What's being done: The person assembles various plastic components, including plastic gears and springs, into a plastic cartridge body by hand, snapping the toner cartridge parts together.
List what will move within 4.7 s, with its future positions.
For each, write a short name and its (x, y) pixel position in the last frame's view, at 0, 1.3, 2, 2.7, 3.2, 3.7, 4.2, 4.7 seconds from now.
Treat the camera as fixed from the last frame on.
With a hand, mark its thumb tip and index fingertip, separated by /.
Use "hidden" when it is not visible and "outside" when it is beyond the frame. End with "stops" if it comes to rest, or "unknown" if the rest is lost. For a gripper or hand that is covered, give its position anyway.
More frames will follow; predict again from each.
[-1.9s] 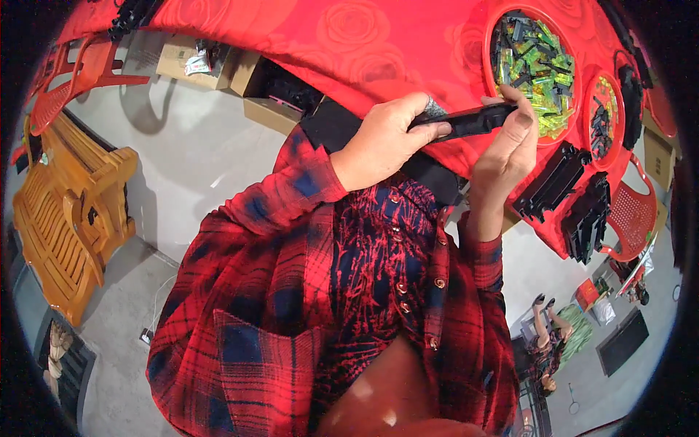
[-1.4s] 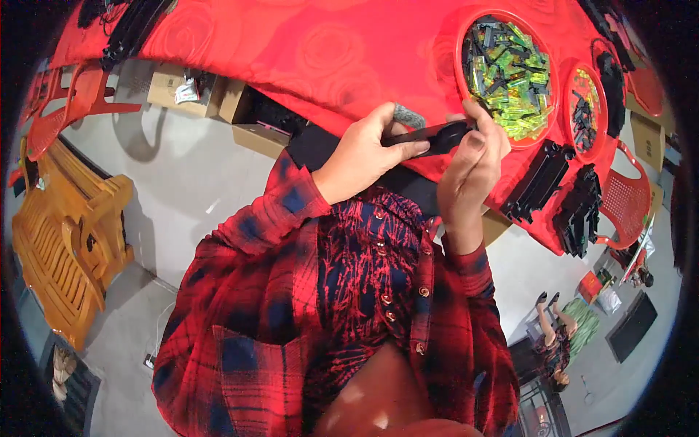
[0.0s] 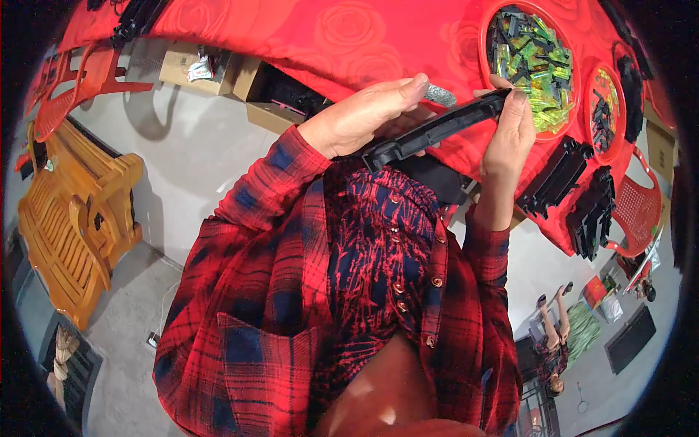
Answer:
long black plastic cartridge body: (437, 129) (415, 94) (413, 92) (420, 96) (420, 97) (423, 98) (422, 97) (412, 93)
small yellow-green plastic piece: hidden hidden (527, 70) (449, 99) (449, 101) (447, 100) (446, 99) (478, 108)
left hand: (419, 73)/(447, 110) (403, 107)/(420, 81) (404, 105)/(420, 76) (409, 107)/(419, 82) (409, 104)/(416, 85) (404, 104)/(415, 85) (408, 98)/(410, 91) (402, 90)/(417, 64)
right hand: (521, 92)/(493, 79) (538, 74)/(540, 69) (519, 65)/(520, 70) (444, 105)/(450, 97) (444, 108)/(449, 99) (443, 104)/(447, 96) (439, 105)/(446, 96) (479, 110)/(488, 104)

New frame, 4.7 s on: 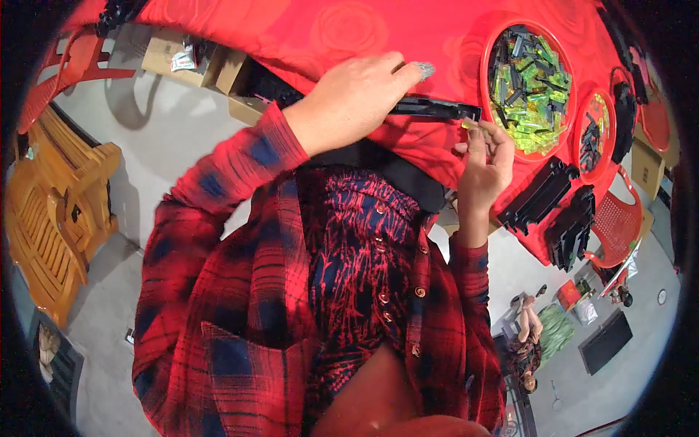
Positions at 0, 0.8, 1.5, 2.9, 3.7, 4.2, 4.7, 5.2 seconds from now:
long black plastic cartridge body: (406, 106) (392, 101) (387, 96) (382, 93) (416, 101) (428, 124) (421, 103) (420, 106)
small yellow-green plastic piece: (471, 126) (480, 125) (431, 98) (450, 93) (484, 96) hidden hidden hidden
left hand: (396, 102)/(415, 77) (399, 125)/(420, 108) (387, 110)/(384, 82) (391, 109)/(381, 81) (401, 121)/(394, 91) (416, 121)/(421, 111) (413, 103)/(422, 113) (410, 108)/(421, 109)
right hand: (471, 128)/(481, 122) (489, 130)/(493, 122) (423, 102)/(432, 92) (460, 91)/(470, 83) (511, 94)/(497, 86) (516, 98)/(491, 93) (432, 120)/(456, 96) (412, 130)/(437, 98)

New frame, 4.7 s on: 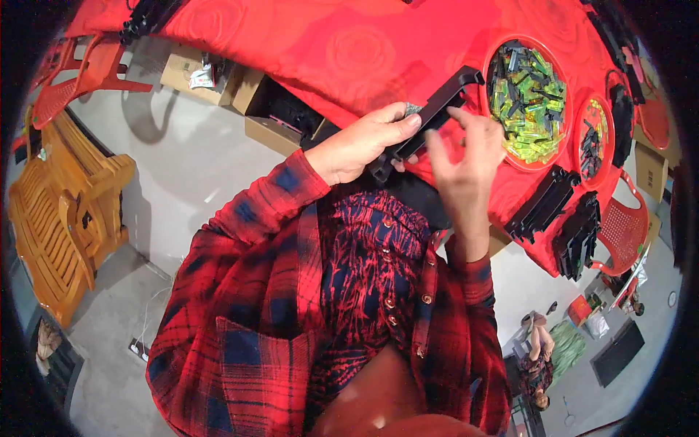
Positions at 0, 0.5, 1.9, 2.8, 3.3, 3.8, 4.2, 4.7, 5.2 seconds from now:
long black plastic cartridge body: (426, 119) (426, 122) (428, 121) (426, 124) (422, 124) (369, 110) (379, 113) (392, 125) (395, 131)
left hand: (419, 118)/(427, 128) (417, 123)/(426, 125) (419, 124)/(423, 128) (412, 126)/(416, 120) (404, 127)/(410, 115) (342, 108)/(374, 105) (351, 110)/(383, 109) (378, 128)/(392, 122) (383, 141)/(392, 137)
right hand: (437, 134)/(458, 111) (419, 145)/(441, 114) (416, 143)/(443, 115) (415, 146)/(440, 121) (415, 146)/(436, 120) (429, 126)/(431, 106) (431, 133)/(431, 117) (390, 155)/(410, 113) (395, 157)/(408, 123)

